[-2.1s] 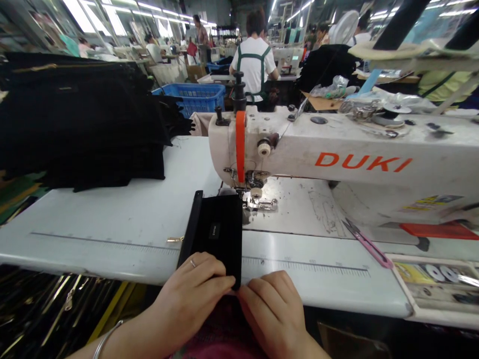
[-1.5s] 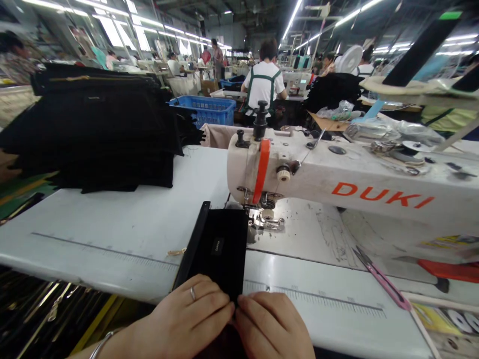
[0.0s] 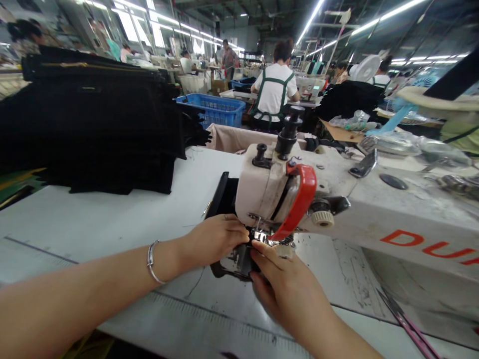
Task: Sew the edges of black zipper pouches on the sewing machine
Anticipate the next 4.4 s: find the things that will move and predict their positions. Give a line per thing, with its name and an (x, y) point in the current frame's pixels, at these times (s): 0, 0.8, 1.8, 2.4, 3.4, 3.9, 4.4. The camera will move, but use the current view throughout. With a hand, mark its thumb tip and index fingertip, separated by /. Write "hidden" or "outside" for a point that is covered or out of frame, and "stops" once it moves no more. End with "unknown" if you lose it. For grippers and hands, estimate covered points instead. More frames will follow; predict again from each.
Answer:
black zipper pouch: (227, 203) (227, 195) (205, 267) (211, 224) (211, 221) (210, 211) (210, 210)
left hand: (245, 242)/(250, 244) (247, 231)/(252, 235) (239, 310)/(258, 292) (246, 269)/(253, 254) (247, 252)/(251, 257) (248, 239)/(250, 242) (247, 237)/(253, 239)
right hand: (259, 273)/(251, 254) (259, 266)/(249, 255) (267, 283)/(249, 277) (269, 270)/(252, 250) (262, 262)/(254, 259) (268, 256)/(254, 243) (266, 255)/(254, 245)

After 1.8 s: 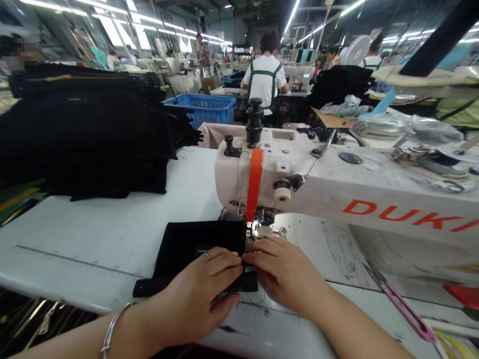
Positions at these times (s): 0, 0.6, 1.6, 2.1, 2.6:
black zipper pouch: (201, 255) (205, 217) (204, 214) (203, 205) (203, 205)
left hand: (234, 290)/(250, 273) (240, 255)/(245, 241) (240, 240)/(244, 244) (241, 228)/(243, 231) (240, 227)/(246, 228)
right hand: (260, 265)/(242, 261) (261, 254)/(245, 237) (254, 247)/(247, 246) (260, 241)/(247, 231) (259, 241)/(247, 233)

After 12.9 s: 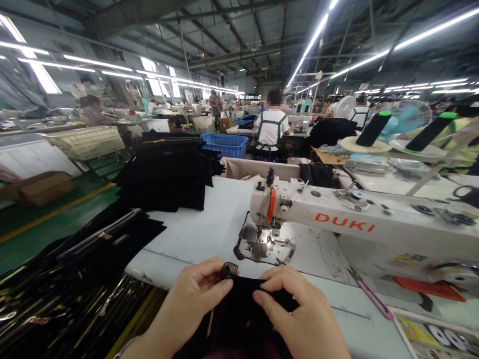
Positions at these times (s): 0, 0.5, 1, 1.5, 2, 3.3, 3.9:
black zipper pouch: (238, 317) (215, 313) (223, 234) (227, 238) (228, 236) (231, 236) (232, 229)
left hand: (235, 281)/(237, 280) (235, 273)/(236, 272) (254, 226)/(255, 223) (252, 244)/(262, 239) (253, 242)/(262, 239) (253, 260)/(263, 259) (253, 257)/(259, 257)
right hand: (261, 293)/(265, 298) (257, 304)/(244, 307) (254, 254)/(249, 252) (262, 257)/(254, 252) (264, 257)/(254, 252) (262, 267)/(257, 267) (266, 267)/(261, 268)

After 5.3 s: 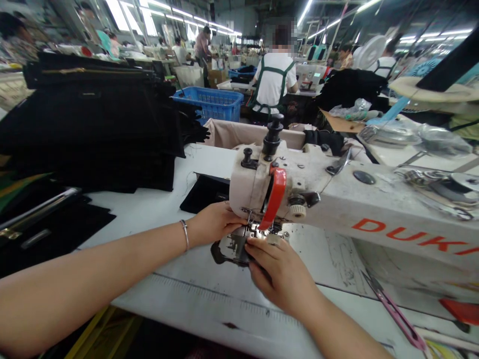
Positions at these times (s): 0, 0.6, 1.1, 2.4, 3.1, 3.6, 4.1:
black zipper pouch: (213, 196) (215, 283) (217, 263) (218, 266) (217, 256) (222, 230) (222, 206)
left hand: (242, 225)/(250, 225) (234, 245)/(247, 238) (224, 333)/(243, 311) (226, 333)/(240, 327) (225, 316)/(235, 322) (231, 272)/(243, 277) (237, 242)/(247, 246)
right hand: (255, 264)/(245, 249) (256, 266)/(241, 250) (259, 273)/(251, 271) (241, 344)/(235, 343) (245, 334)/(235, 320) (250, 293)/(240, 277) (256, 259)/(247, 246)

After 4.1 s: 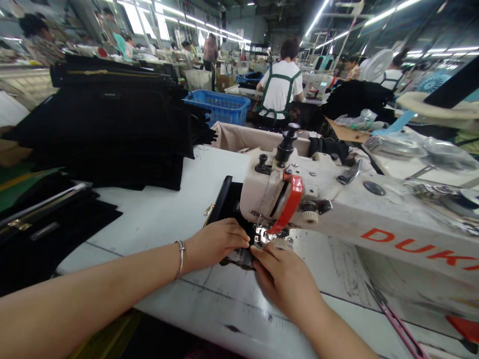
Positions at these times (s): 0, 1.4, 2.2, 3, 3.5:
black zipper pouch: (228, 207) (209, 259) (217, 213) (217, 214) (218, 207)
left hand: (242, 244)/(251, 249) (240, 295)/(257, 272) (245, 250)/(253, 238) (249, 244)/(251, 247) (251, 233)/(252, 236)
right hand: (259, 263)/(251, 249) (265, 263)/(251, 252) (267, 259)/(255, 238) (260, 253)/(253, 248) (264, 248)/(255, 238)

